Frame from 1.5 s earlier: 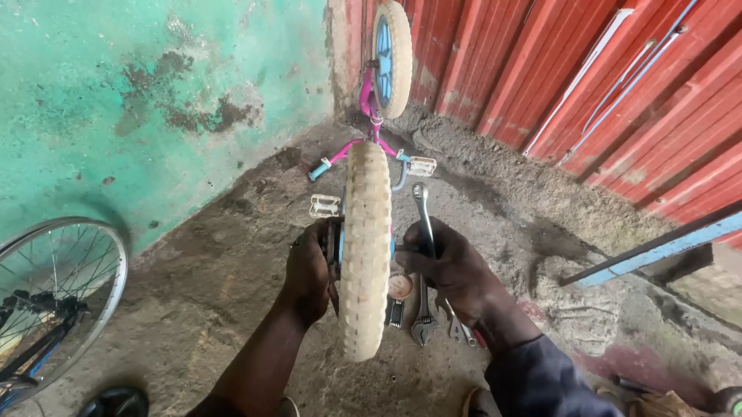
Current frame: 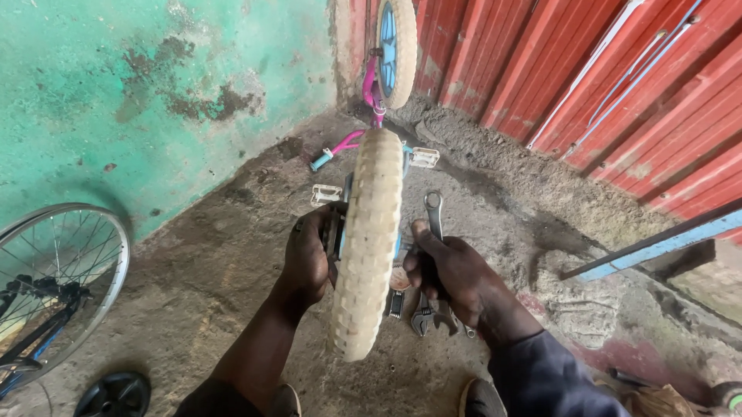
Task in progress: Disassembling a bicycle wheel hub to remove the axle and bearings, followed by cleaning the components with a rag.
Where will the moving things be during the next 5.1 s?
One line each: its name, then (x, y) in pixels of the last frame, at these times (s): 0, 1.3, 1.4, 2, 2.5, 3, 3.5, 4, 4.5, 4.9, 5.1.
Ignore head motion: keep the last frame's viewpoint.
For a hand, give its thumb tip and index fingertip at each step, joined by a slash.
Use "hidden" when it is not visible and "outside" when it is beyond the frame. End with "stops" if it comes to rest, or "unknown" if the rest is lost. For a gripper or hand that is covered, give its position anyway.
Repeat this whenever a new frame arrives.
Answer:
silver combination wrench: (439, 262) (431, 239) (440, 238) (441, 235) (444, 244) (452, 240) (441, 251) (440, 242) (442, 262) (440, 263) (442, 237)
left hand: (326, 209)/(351, 207) (320, 209)/(342, 208) (322, 211)/(341, 213) (325, 206)/(343, 212) (325, 212)/(345, 215) (330, 210)/(349, 214) (329, 210)/(342, 223) (327, 216)/(348, 221) (328, 209)/(350, 217) (326, 213)/(352, 214) (328, 208)/(343, 219)
right hand: (424, 226)/(415, 262) (407, 230)/(409, 273) (415, 230)/(407, 262) (401, 245)/(406, 231) (406, 260)/(408, 240) (402, 243)/(413, 228) (415, 231)/(415, 268) (405, 238)/(409, 256) (417, 233)/(413, 269) (418, 224)/(411, 271) (403, 245)/(406, 246)

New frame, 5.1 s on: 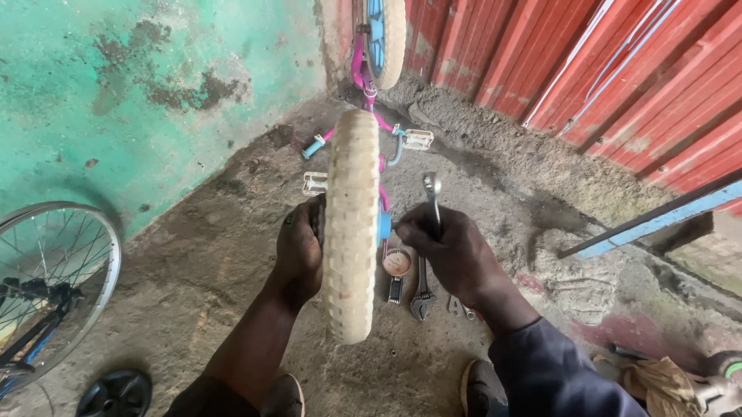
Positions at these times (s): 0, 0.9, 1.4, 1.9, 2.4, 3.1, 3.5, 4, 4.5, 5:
small white-tyred wheel with blue hub: (352, 227) (360, 231) (360, 229) (354, 227) (355, 230) (358, 230) (359, 231) (357, 227) (348, 224) (366, 239)
silver combination wrench: (437, 224) (437, 236) (440, 235) (436, 230) (439, 237) (440, 246) (438, 255) (434, 248) (442, 238) (425, 268)
left hand: (318, 198)/(333, 209) (319, 196)/(334, 212) (310, 202)/(342, 200) (311, 194)/(330, 204) (317, 193)/(335, 202) (310, 197)/(330, 206) (309, 200)/(328, 208) (311, 195)/(332, 203) (299, 205)/(324, 194) (321, 216)/(351, 210)
right hand: (397, 233)/(400, 234) (395, 245)/(399, 232) (399, 235)/(405, 227) (395, 242)/(398, 225) (392, 236)/(398, 226) (402, 227)/(406, 241) (406, 225)/(411, 259) (407, 232)/(405, 236) (406, 229)/(410, 223) (399, 233)/(398, 244)

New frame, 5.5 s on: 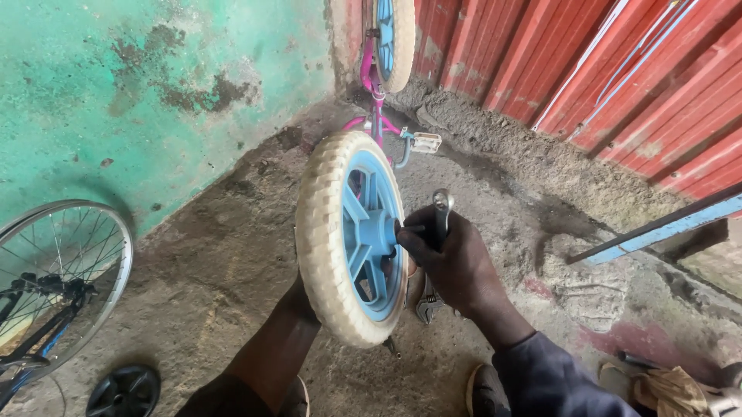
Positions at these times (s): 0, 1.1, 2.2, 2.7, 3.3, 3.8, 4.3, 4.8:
small white-tyred wheel with blue hub: (352, 237) (350, 323) (302, 247) (307, 210) (306, 214) (320, 227) (352, 266) (339, 235)
silver combination wrench: (441, 232) (385, 388) (377, 355) stops
dark flat open-ended spanner: (391, 345) hidden (372, 310) (428, 257) (403, 285) (403, 272) (425, 253) (424, 241)
left hand: (332, 219)/(342, 230) (332, 323)/(332, 336) (293, 253)/(299, 250) (281, 211)/(296, 209) (302, 226)/(319, 230) (331, 214)/(351, 230) (357, 220)/(356, 241) (336, 246)/(327, 218)
right hand: (402, 239)/(406, 230) (384, 357)/(385, 361) (369, 317)/(381, 312) (430, 227)/(406, 244) (400, 245)/(384, 290) (400, 244)/(388, 286) (439, 255)/(451, 236) (403, 217)/(393, 247)

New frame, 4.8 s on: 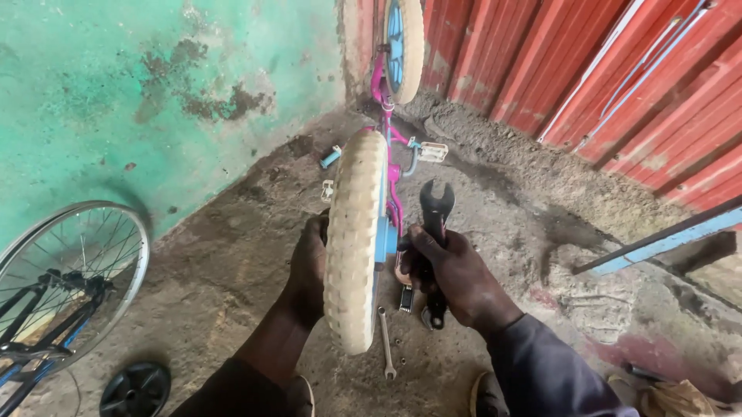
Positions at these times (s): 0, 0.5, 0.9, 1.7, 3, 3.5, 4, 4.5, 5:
small white-tyred wheel with blue hub: (356, 241) (361, 241) (359, 242) (359, 243) (372, 243) (362, 243) (370, 251) (351, 233) (363, 251)
dark flat open-ended spanner: (435, 249) (432, 242) (426, 239) (460, 230) (452, 240) (465, 232) (476, 239) (421, 311) (370, 346)
left hand: (353, 250)/(345, 225) (314, 219)/(346, 227) (316, 218)/(345, 225) (326, 218)/(348, 224) (328, 230)/(353, 231) (361, 248)/(351, 234) (340, 226)/(362, 238) (306, 224)/(328, 232) (334, 238)/(350, 237)
right hand: (416, 226)/(406, 253) (403, 237)/(404, 246) (399, 246)/(401, 233) (433, 233)/(411, 220) (435, 231)/(413, 219) (453, 215)/(439, 216) (467, 206)/(442, 226) (407, 277)/(410, 289) (391, 244)/(389, 261)

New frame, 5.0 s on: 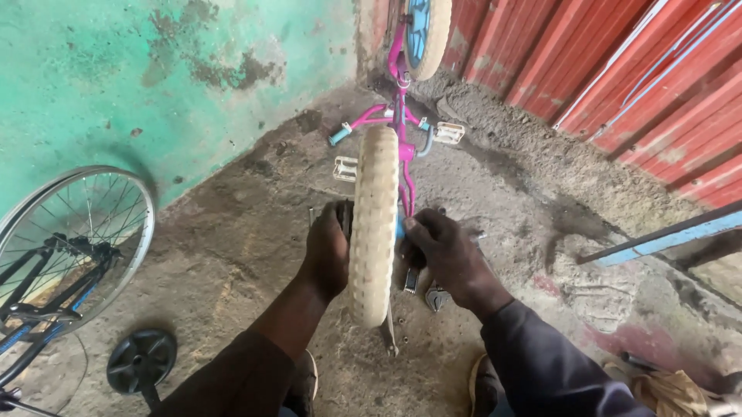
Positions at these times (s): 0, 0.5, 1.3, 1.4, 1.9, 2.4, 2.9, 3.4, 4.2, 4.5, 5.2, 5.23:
small white-tyred wheel with blue hub: (374, 227) (373, 227) (372, 228) (375, 225) (388, 205) (377, 206) (375, 207) (374, 202) stops
left hand: (346, 213)/(361, 212) (363, 221)/(360, 215) (329, 182)/(364, 197) (314, 181)/(343, 191) (355, 172)/(386, 162) (345, 171)/(370, 177) (338, 177)/(362, 178) (339, 170)/(365, 176) (329, 171)/(357, 164) (329, 174)/(358, 169) (343, 178)/(357, 177) (347, 180)/(355, 176)
right hand: (404, 221)/(400, 239) (423, 214)/(416, 225) (421, 215)/(410, 234) (418, 227)/(412, 232) (420, 223)/(420, 217) (430, 197)/(418, 217) (433, 204)/(429, 204) (430, 209)/(428, 199) (429, 217)/(422, 204) (426, 212)/(414, 202) (446, 204)/(417, 220) (453, 201)/(423, 215)

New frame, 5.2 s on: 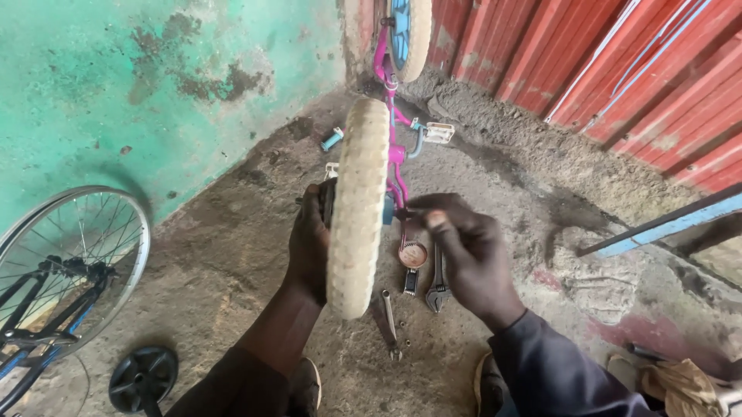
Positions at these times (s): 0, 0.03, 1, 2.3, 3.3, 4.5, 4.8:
left hand: (326, 188)/(343, 186) (330, 190)/(340, 185) (331, 200)/(336, 197) (349, 211)/(343, 199) (345, 201)/(347, 191) (342, 210)/(350, 200) (317, 190)/(349, 193)
right hand: (429, 210)/(402, 227) (435, 206)/(407, 222) (429, 209)/(405, 208) (399, 237)/(402, 228) (426, 201)/(423, 199) (412, 222)/(404, 235) (416, 216)/(422, 204)

